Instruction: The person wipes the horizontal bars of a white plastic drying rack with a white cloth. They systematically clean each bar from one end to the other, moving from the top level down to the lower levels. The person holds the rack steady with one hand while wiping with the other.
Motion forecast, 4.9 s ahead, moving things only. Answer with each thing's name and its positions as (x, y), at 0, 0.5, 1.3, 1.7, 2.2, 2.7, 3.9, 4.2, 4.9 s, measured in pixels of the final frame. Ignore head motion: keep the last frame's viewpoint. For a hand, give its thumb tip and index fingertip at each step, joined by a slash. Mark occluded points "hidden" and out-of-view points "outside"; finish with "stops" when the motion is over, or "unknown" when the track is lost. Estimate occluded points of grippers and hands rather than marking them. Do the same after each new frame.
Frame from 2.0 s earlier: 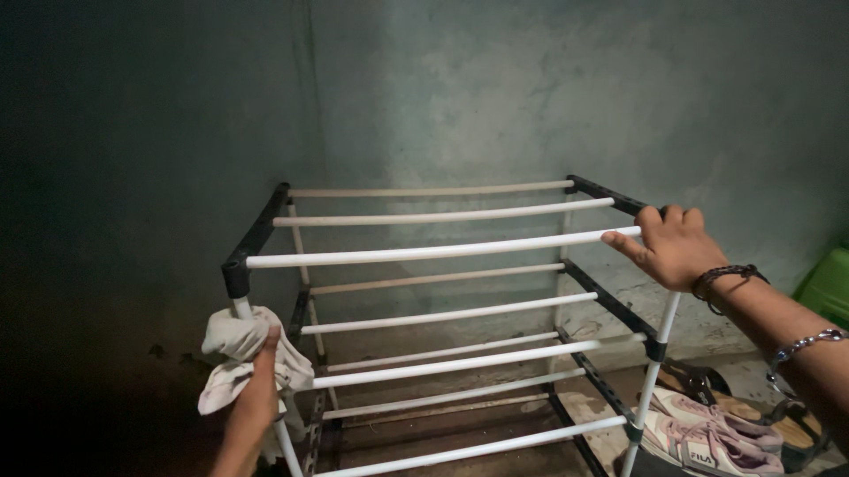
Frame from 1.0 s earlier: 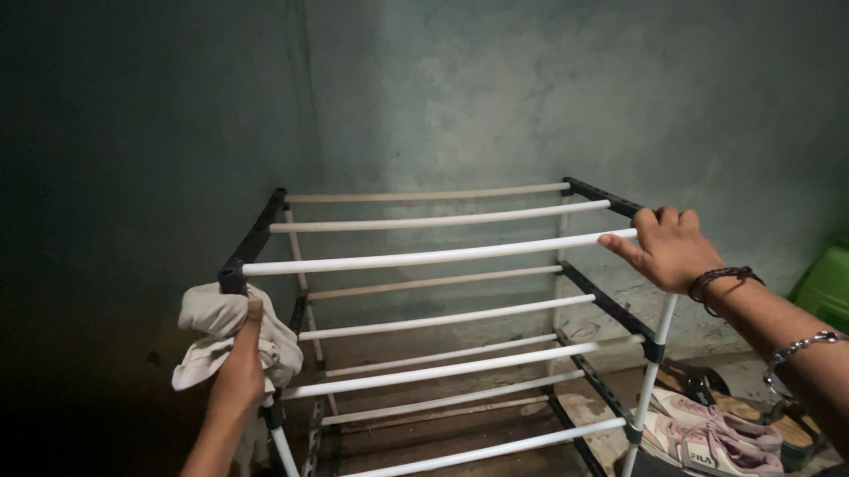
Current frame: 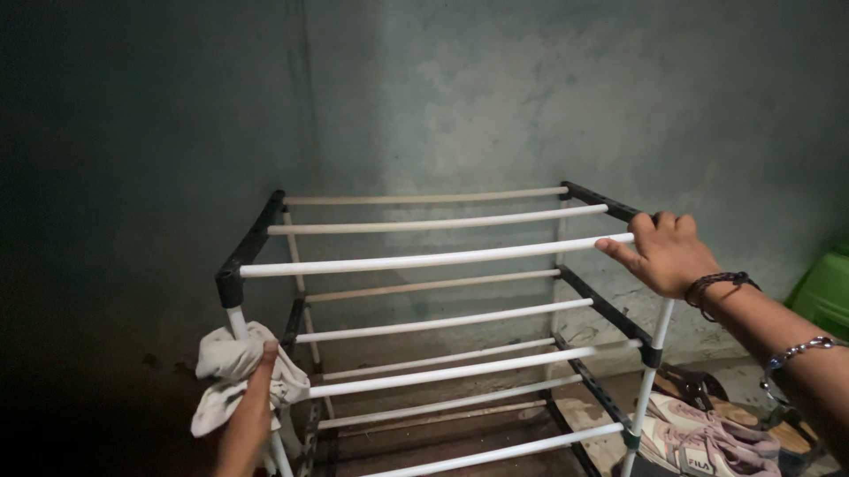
white cloth: (243, 374) (230, 341) (246, 376) (240, 376) (330, 370) (335, 365) (423, 392) (458, 387) (518, 369)
left hand: (272, 344)/(272, 362) (255, 308)/(272, 334) (270, 343)/(282, 355) (261, 392)/(213, 356) (354, 382)/(333, 325) (286, 329)/(268, 254) (255, 329)/(261, 272) (256, 325)/(260, 265) (255, 305)/(259, 261)
right hand: (603, 247)/(641, 248) (603, 247)/(643, 247) (603, 246)/(641, 251) (558, 291)/(609, 239) (368, 346)/(338, 359) (360, 357)/(340, 332) (354, 421)/(345, 382) (389, 416)/(381, 378) (464, 397)/(451, 358)

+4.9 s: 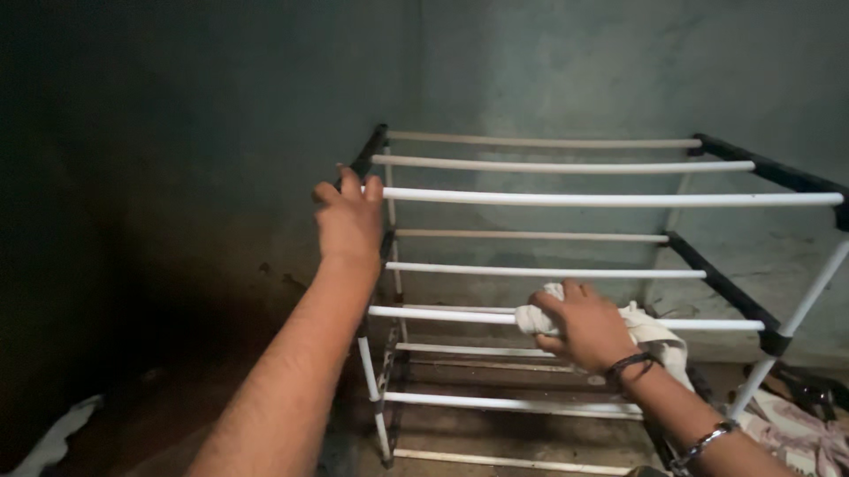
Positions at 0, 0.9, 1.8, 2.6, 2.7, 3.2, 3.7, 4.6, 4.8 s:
white cloth: (604, 325) (724, 337) (503, 326) (469, 327) (479, 327) (570, 333) (704, 332) (533, 330) (501, 324)
left hand: (357, 218)/(365, 178) (347, 240)/(361, 178) (355, 232)/(356, 178) (355, 242)/(355, 181) (355, 237)/(356, 182) (350, 243)/(353, 179) (353, 246)/(354, 181) (353, 227)/(357, 182) (356, 232)/(354, 182)
right hand: (540, 340)/(533, 301) (656, 353)/(660, 310) (411, 324)/(438, 300) (388, 331)/(394, 307) (398, 334)/(403, 310) (482, 341)/(490, 317) (612, 346)/(608, 308) (441, 332)/(461, 308) (410, 332)/(425, 303)

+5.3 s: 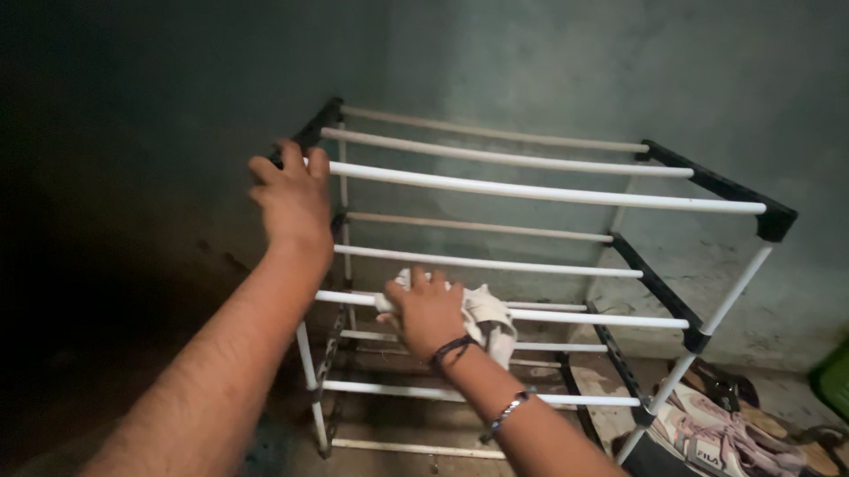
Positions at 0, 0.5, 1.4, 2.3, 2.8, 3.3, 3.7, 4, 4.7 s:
white cloth: (467, 307) (603, 320) (742, 260) (752, 281) (719, 317) (740, 283) (714, 322) (729, 310) (719, 309)
right hand: (380, 318)/(390, 292) (515, 332)/(520, 303) (742, 221)/(810, 207) (756, 242)/(783, 238) (704, 298)/(731, 285) (724, 254)/(756, 246) (698, 303)/(731, 294) (718, 274)/(737, 264) (702, 290)/(738, 283)

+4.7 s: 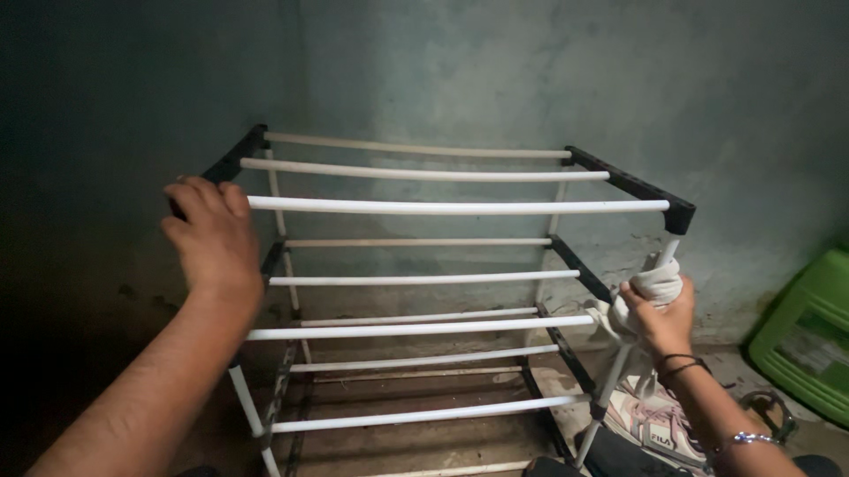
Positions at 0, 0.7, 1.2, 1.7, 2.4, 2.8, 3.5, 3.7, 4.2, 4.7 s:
white cloth: (642, 299) (447, 262) (311, 275) (354, 282) (371, 288) (346, 296) (437, 283) (486, 281) (540, 279) (445, 283)
left hand: (229, 247)/(209, 181) (249, 243)/(192, 183) (197, 233)/(170, 216) (198, 236)/(185, 221) (192, 237)/(200, 244) stops
right hand: (625, 284)/(655, 274) (441, 279)/(469, 227) (281, 279)/(281, 237) (319, 303)/(315, 267) (325, 303)/(326, 271) (274, 310)/(280, 273) (402, 298)/(399, 273) (453, 290)/(449, 274) (535, 280)/(532, 257) (414, 291)/(413, 267)

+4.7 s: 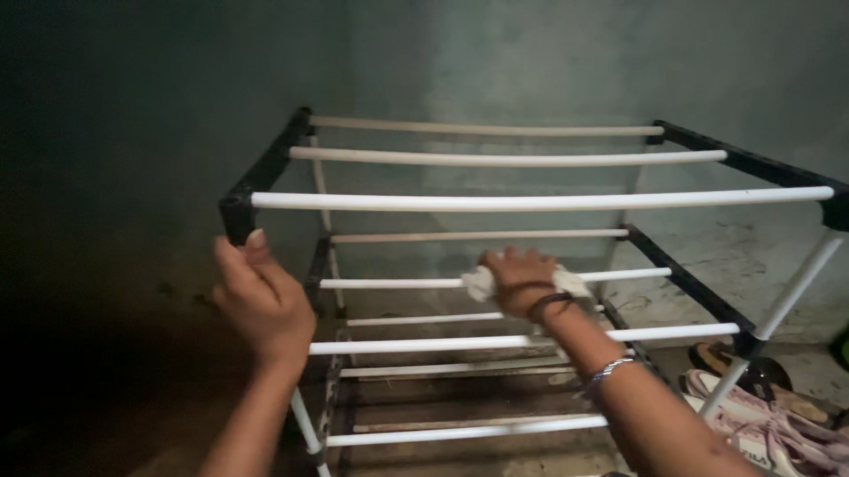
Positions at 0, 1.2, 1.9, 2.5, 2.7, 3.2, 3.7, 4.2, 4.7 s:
white cloth: (520, 282) (455, 284) (605, 280) (529, 250) (456, 237) (367, 240) (409, 246) (522, 247) (609, 240)
right hand: (484, 291)/(482, 263) (405, 296)/(400, 274) (566, 292)/(559, 267) (514, 226)/(536, 188) (405, 225)/(392, 194) (338, 241)/(333, 229) (409, 253)/(385, 253) (527, 239)/(501, 240) (610, 251)/(592, 234)

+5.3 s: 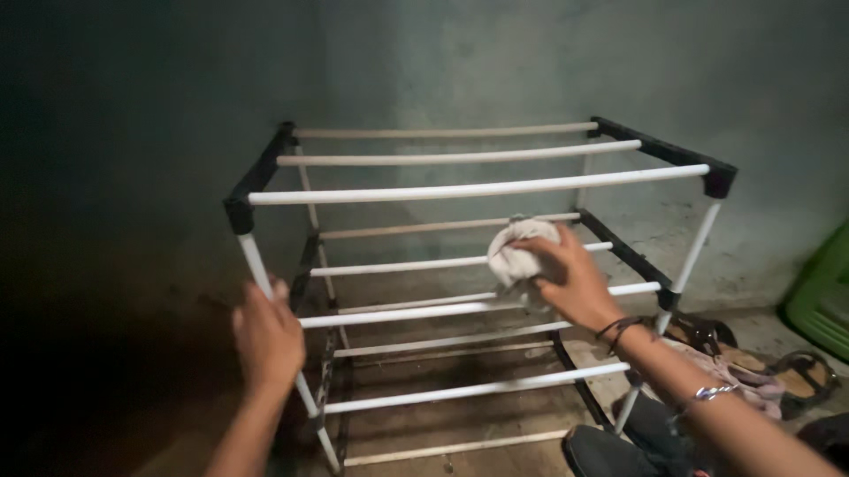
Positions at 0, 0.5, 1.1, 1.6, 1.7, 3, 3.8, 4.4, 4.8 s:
white cloth: (520, 257) (531, 337) (543, 419) (470, 473) (434, 465) (395, 374) (417, 371) (528, 352) (573, 344)
left hand: (283, 291)/(273, 295) (313, 363)/(289, 344) (350, 453)/(329, 415) outside/(340, 473) outside/(385, 453) (395, 431)/(363, 411) (392, 432)/(345, 418) (392, 431)/(351, 420) (394, 431)/(341, 413)
right hand: (537, 285)/(519, 247) (564, 370)/(523, 331) (580, 445)/(532, 399) (462, 457)/(460, 410) (442, 417)/(442, 396) (372, 373)/(367, 353) (366, 380)/(364, 360) (500, 361)/(490, 347) (572, 348)/(576, 327)

